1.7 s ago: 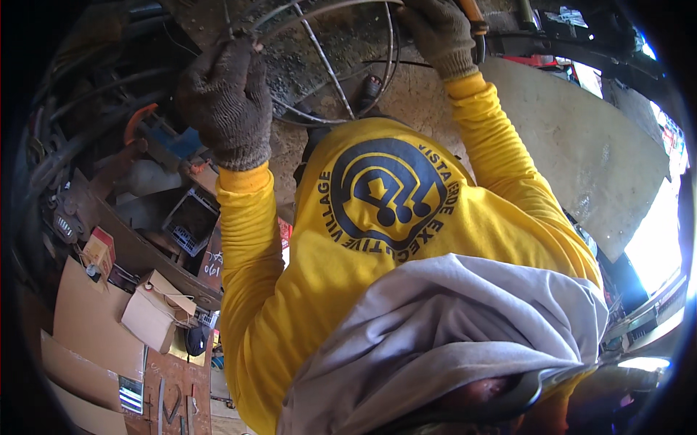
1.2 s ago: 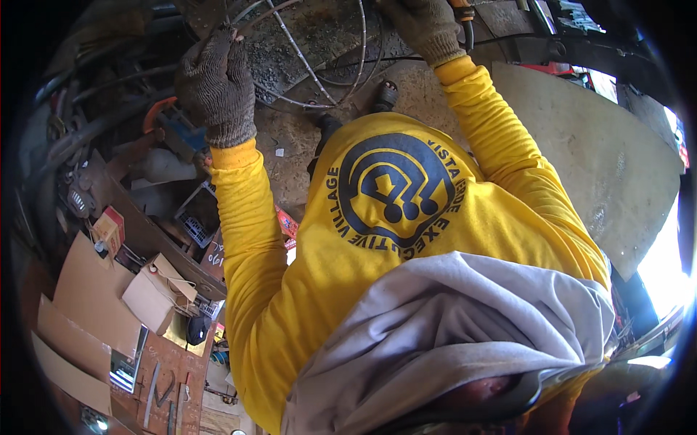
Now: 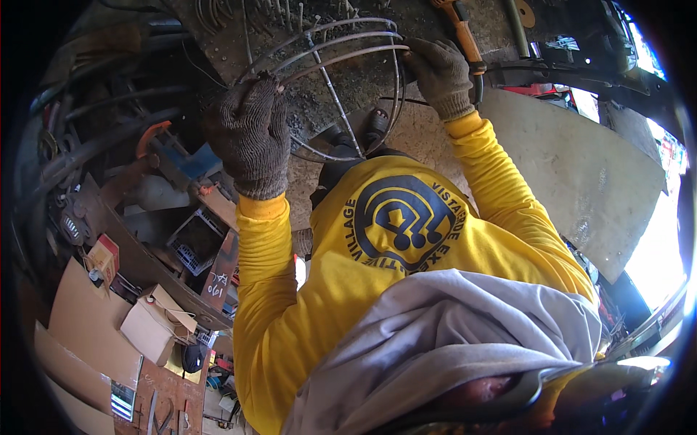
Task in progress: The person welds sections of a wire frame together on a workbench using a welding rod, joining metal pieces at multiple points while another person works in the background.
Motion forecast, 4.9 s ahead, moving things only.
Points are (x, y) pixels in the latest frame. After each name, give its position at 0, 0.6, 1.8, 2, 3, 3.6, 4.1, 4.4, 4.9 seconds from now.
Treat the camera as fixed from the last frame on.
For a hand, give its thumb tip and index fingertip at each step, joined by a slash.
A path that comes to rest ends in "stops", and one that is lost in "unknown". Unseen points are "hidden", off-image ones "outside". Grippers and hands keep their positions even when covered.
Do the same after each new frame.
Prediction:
round wire frame: (332, 87) (333, 86) (334, 84) (333, 84) (286, 101) stops
curved metal rod: (340, 57) (342, 56) (344, 53) (346, 52) (285, 69) (294, 65) (289, 64) stops
welding electrode holder with rod: hidden hidden hidden hidden hidden (615, 47) (596, 27) (548, 10) outside
left hand: (277, 88)/(269, 79) (278, 88)/(273, 76) (280, 87)/(275, 76) (282, 85)/(275, 75) (222, 115)/(212, 107) (235, 109)/(225, 100) (234, 104)/(226, 95) stops
right hand: (404, 56)/(407, 43) (405, 56)/(408, 41) (419, 66)/(424, 40) (453, 78)/(465, 51) (564, 43)/(560, 52) (636, 87)/(630, 79) (589, 65)/(584, 42) (534, 49)/(544, 14) (510, 32)/outside

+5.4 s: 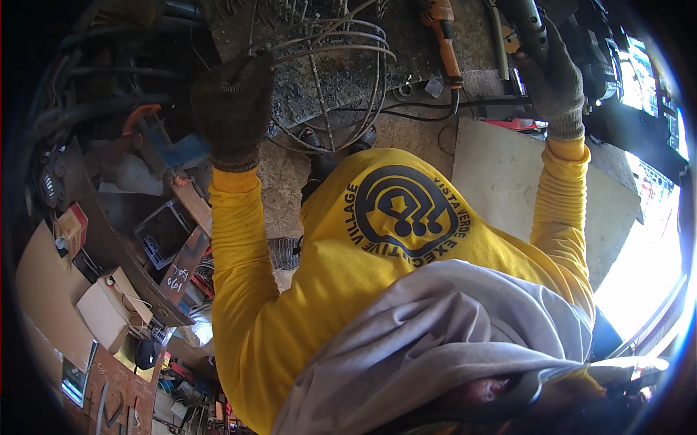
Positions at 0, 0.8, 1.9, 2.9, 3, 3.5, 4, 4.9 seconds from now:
welding electrode holder with rod: (529, 26) (533, 17) (542, 16) (538, 20) (537, 19) (544, 22) (590, 43) (522, 43)
right hand: (522, 52)/(538, 18) (529, 36)/(550, 0) (537, 34)/outside (534, 36)/outside (532, 35)/outside (541, 38)/(557, 3) (573, 76)/(592, 50) (530, 86)/(547, 53)

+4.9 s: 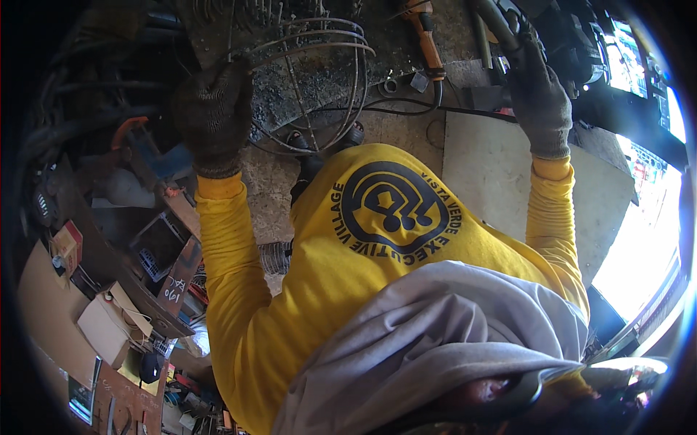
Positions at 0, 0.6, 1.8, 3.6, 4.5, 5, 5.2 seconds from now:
welding electrode holder with rod: (501, 28) (514, 30) (575, 47) hidden (498, 24) (490, 24) (488, 24)
left hand: (243, 74)/(242, 62) (244, 78)/(242, 61) (237, 77)/(234, 65) (234, 85)/(224, 65) (236, 83)/(234, 70) stops
right hand: (512, 71)/(527, 37) (512, 92)/(528, 47) (557, 96)/(571, 61) (519, 61)/(512, 18) (497, 60)/(494, 17) (495, 60)/(492, 17) (493, 61)/(487, 17)

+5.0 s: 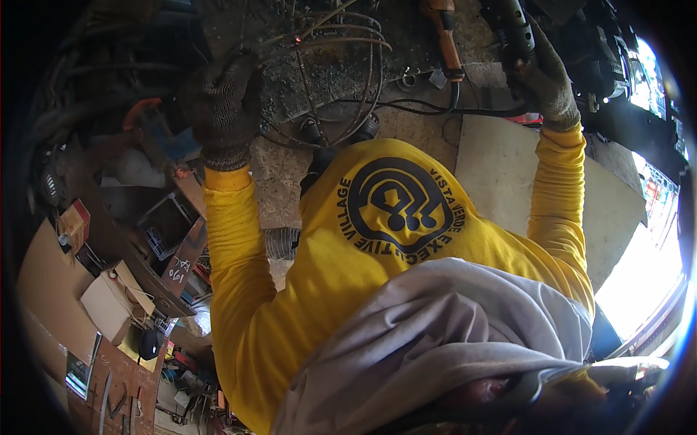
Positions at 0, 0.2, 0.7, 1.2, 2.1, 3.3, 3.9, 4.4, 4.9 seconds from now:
round wire frame: (317, 77) (317, 78) (320, 76) (323, 74) (324, 71) (302, 59) (291, 76) stops
curved metal rod: (325, 41) (325, 42) hidden hidden (326, 29) (309, 28) (292, 44) stops
welding electrode holder with rod: (516, 26) (514, 26) (511, 26) (541, 28) (530, 20) (497, 11) (475, 2) stops
left hand: (256, 68)/(257, 55) (258, 68)/(258, 55) (257, 63)/(247, 52) (270, 67)/(255, 58) (249, 168)/(244, 170) (343, 122)/(332, 109) (332, 121)/(325, 114) (333, 125)/(323, 116) (337, 127)/(326, 117)
right hand: (519, 63)/(519, 19) (517, 63)/(514, 18) (514, 56)/(510, 16) (535, 54)/(541, 18) (527, 68)/(527, 26) (503, 49)/(492, 15) (486, 37)/(469, 6) (477, 34)/(467, 13) (487, 33)/(482, 5)

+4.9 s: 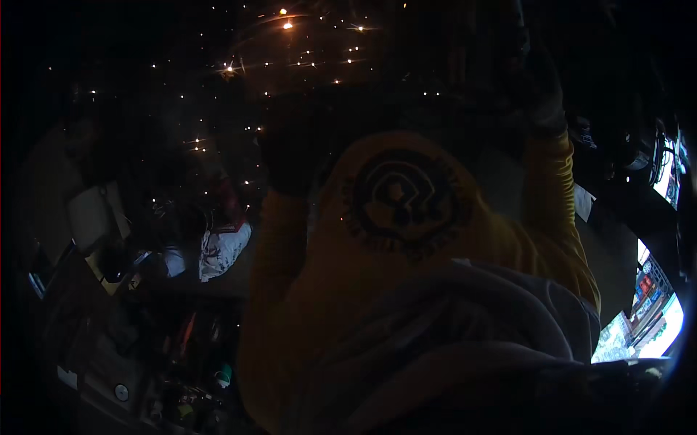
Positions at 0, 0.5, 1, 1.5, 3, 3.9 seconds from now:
round wire frame: (307, 56) (307, 56) (307, 57) hidden hidden (331, 47)
welding electrode holder with rod: (500, 24) (505, 26) (498, 26) (496, 25) (494, 22) (510, 4)
right hand: (510, 63)/(514, 34) (504, 60)/(500, 24) (498, 59)/(497, 21) (493, 58)/(488, 40) (491, 63)/(490, 37) (507, 60)/(501, 26)

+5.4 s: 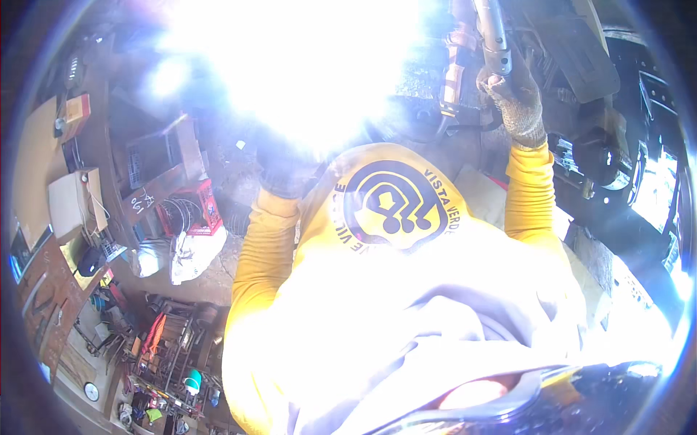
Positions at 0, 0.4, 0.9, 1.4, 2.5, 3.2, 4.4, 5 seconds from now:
round wire frame: hidden hidden (315, 61) hidden (312, 58) (355, 45) (333, 62) (352, 63)
curved metal rod: hidden hidden hidden hidden (327, 24) (365, 28) (336, 19) (362, 18)
welding electrode holder with rod: (492, 38) (492, 41) (497, 42) (493, 42) (627, 125) (608, 201) hidden hidden
left hand: (325, 123)/(319, 105) (314, 133)/(314, 115) (327, 114)/(321, 103) (320, 113)/(315, 98) (329, 114)/(333, 105) (337, 112)/(336, 98) (278, 88)/(269, 76) (288, 32)/(283, 21)
right hand: (487, 78)/(494, 41) (489, 79)/(494, 47) (490, 81)/(498, 40) (487, 78)/(493, 41) (581, 128)/(593, 118) (623, 200)/(628, 212) (583, 167)/(597, 170) (431, 60)/(435, 53)

